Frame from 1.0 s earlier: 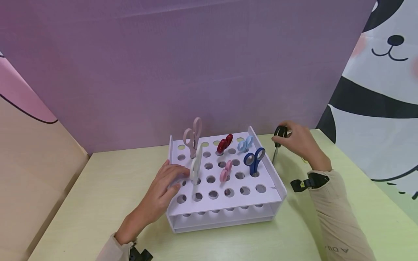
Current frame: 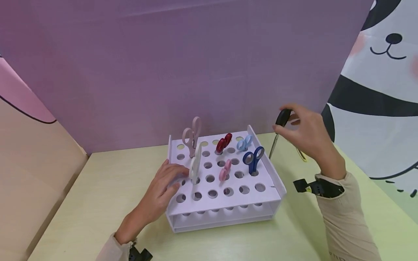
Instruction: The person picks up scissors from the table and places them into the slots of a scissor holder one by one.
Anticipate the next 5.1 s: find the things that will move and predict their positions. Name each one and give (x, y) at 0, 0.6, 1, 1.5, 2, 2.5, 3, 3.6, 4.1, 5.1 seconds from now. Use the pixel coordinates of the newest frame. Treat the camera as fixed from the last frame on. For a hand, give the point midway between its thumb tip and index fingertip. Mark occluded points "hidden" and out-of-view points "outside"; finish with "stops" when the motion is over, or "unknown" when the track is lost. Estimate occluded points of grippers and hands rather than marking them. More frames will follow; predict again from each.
black-handled scissors: (279, 130) (280, 131) (284, 129) (283, 138) (265, 164) (262, 174) (259, 183) stops
right hand: (283, 119) (285, 120) (290, 120) (289, 130) (269, 153) (262, 165) (263, 181) (270, 168) (285, 152) unknown

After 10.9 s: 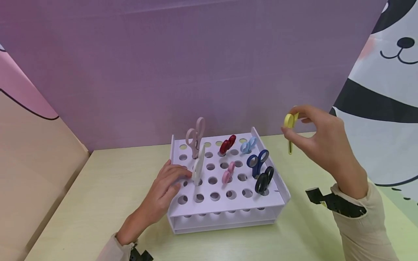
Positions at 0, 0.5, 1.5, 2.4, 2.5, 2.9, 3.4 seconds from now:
yellow scissors: (290, 130) (281, 130) (235, 162) (201, 185) (200, 186) (199, 196) (199, 197)
right hand: (291, 124) (284, 132) (243, 169) (207, 190) (205, 191) (204, 197) unknown

